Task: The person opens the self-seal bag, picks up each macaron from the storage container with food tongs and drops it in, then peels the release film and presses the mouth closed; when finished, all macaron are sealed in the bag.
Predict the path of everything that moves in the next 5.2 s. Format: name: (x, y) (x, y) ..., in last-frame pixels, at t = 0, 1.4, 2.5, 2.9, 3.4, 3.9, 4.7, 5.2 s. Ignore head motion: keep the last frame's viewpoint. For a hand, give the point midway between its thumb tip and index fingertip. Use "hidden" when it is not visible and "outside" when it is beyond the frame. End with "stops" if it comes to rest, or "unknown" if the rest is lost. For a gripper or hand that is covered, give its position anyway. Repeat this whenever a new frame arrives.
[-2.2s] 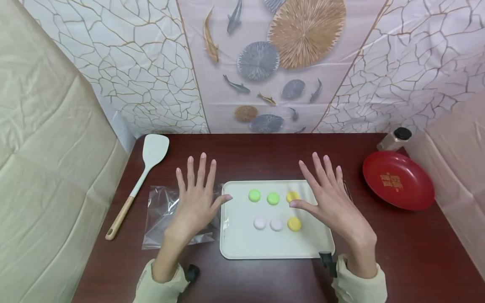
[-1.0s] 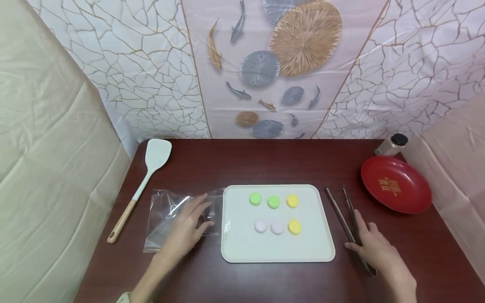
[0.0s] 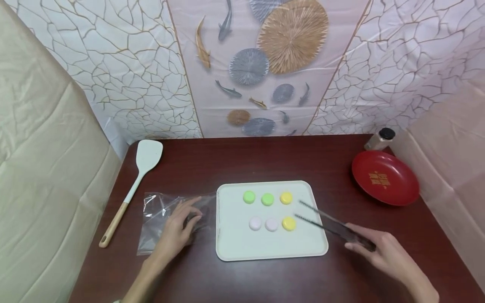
metal food tongs: (337, 227) (267, 221) (242, 223) (216, 226) (206, 226) (198, 226) (241, 226) (312, 212)
yellow macaron: (289, 223) (228, 212) (202, 221) (179, 224) (168, 225) (159, 226) stops
right hand: (350, 234) (280, 224) (254, 225) (230, 226) (220, 225) (212, 229) (253, 228) (322, 217)

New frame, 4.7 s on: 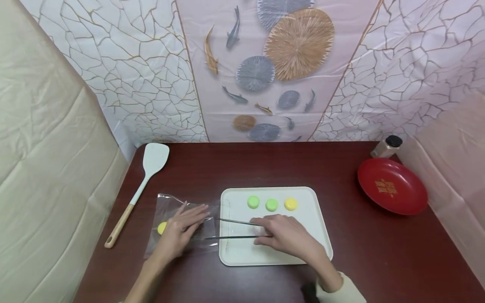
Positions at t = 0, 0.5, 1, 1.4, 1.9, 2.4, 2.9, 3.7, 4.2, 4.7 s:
metal food tongs: (245, 230) (317, 217) (321, 220) (319, 219) (282, 225) (247, 233) (222, 230) (204, 224) (210, 225) (254, 228)
yellow macaron: (291, 204) (291, 204) (290, 204) (287, 203) (246, 216) (209, 229) (193, 221) (171, 210) stops
right hand: (256, 232) (327, 224) (335, 228) (331, 228) (295, 231) (257, 235) (235, 230) (214, 227) (219, 225) (268, 231)

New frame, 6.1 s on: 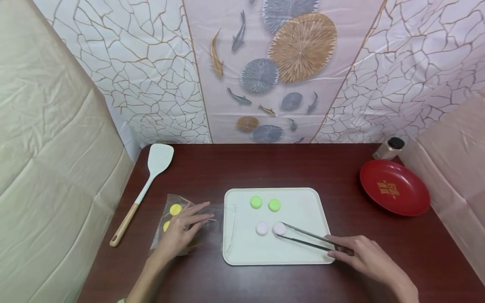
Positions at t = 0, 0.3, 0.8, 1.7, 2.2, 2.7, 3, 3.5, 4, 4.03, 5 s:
metal food tongs: (314, 241) (305, 237) (283, 235) (243, 227) (221, 225) (231, 227) (257, 229) (305, 217) (307, 219) (307, 220) (264, 228)
pale pink macaron: (279, 229) (268, 227) (246, 228) (206, 226) hidden hidden hidden hidden hidden hidden hidden
green macaron: (274, 205) (274, 205) (274, 205) (274, 205) (274, 205) (274, 205) (274, 205) (274, 205) (274, 206) (274, 207) (226, 223)
right hand: (329, 247) (322, 242) (297, 236) (254, 228) (235, 226) (240, 227) (272, 229) (317, 225) (320, 227) (320, 227) (276, 231)

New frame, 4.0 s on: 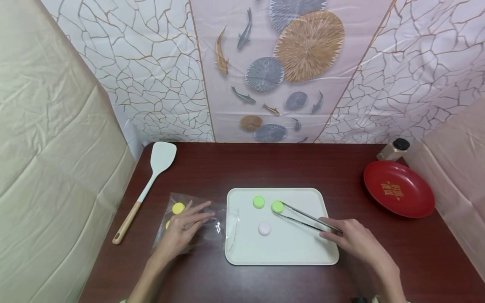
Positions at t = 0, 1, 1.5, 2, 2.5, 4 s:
metal food tongs: (311, 221) (267, 229) (237, 223) (226, 217) (231, 217) (302, 238)
green macaron: (277, 207) (230, 223) (203, 212) (194, 205) stops
right hand: (324, 228) (279, 232) (247, 224) (236, 218) (240, 220) (313, 243)

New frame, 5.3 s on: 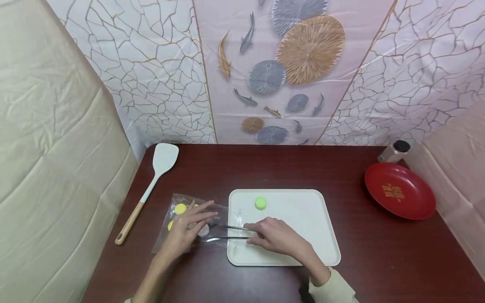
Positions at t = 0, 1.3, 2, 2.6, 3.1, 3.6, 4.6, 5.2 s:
metal food tongs: (239, 233) (296, 216) (289, 220) (253, 226) (242, 221) (322, 221) hidden (354, 236)
green macaron: (261, 203) (261, 203) (254, 208) (216, 221) (209, 212) (211, 211) hidden hidden
right hand: (250, 233) (307, 222) (305, 226) (267, 228) (256, 222) (337, 233) unknown

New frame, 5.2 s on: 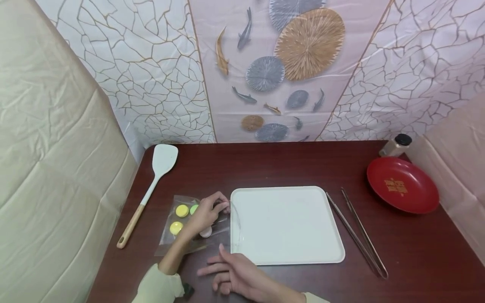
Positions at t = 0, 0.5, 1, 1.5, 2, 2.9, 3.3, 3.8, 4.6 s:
yellow macaron: (177, 228) (175, 234) (195, 254) hidden hidden hidden hidden hidden hidden
yellow macaron: (182, 210) (179, 216) (182, 243) hidden hidden hidden hidden hidden hidden
green macaron: (194, 210) (191, 221) (187, 232) hidden hidden hidden hidden hidden hidden
green macaron: hidden (210, 220) (194, 227) (193, 226) (191, 228) (190, 231) (189, 230) (191, 231) (192, 227)
left hand: (233, 204) (226, 202) (197, 199) (176, 205) (175, 207) (178, 201) stops
right hand: (217, 253) (223, 248) (236, 225) (234, 214) (233, 204) (177, 197) (182, 200) (180, 200) (216, 194)

